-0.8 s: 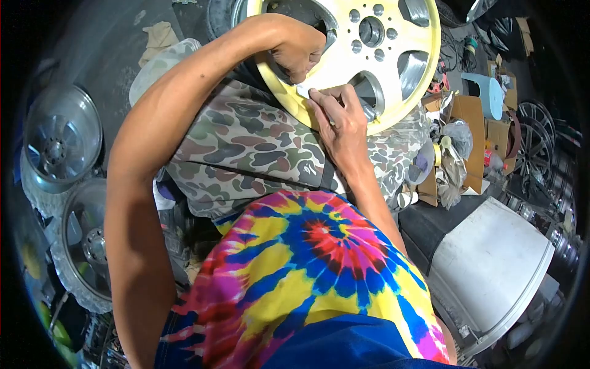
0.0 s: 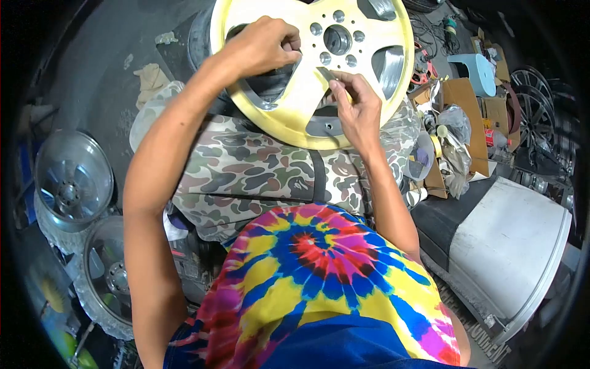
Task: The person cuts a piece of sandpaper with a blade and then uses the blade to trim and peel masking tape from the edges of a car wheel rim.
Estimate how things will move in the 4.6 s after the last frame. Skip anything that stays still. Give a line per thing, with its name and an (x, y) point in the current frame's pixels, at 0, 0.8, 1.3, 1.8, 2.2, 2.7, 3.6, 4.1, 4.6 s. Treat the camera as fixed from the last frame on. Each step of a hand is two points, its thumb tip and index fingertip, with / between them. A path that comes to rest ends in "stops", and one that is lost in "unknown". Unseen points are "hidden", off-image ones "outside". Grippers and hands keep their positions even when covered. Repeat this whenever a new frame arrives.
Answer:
small metal blade: (326, 75) (310, 58) (318, 61) (314, 48) (312, 66) (303, 74) (300, 95) (297, 99) (288, 101)
left hand: (296, 55)/(288, 48) (300, 67)/(287, 73) (299, 68)/(289, 72) (296, 69)/(289, 72) (298, 69)/(288, 71) (293, 67)/(284, 73) (292, 67)/(284, 70) (290, 66)/(282, 69) (291, 54)/(279, 58)
right hand: (333, 86)/(332, 80) (314, 68)/(310, 58) (324, 73)/(322, 59) (326, 58)/(323, 46) (320, 76)/(318, 63) (306, 84)/(308, 72) (304, 108)/(306, 95) (300, 112)/(303, 99) (291, 111)/(293, 98)

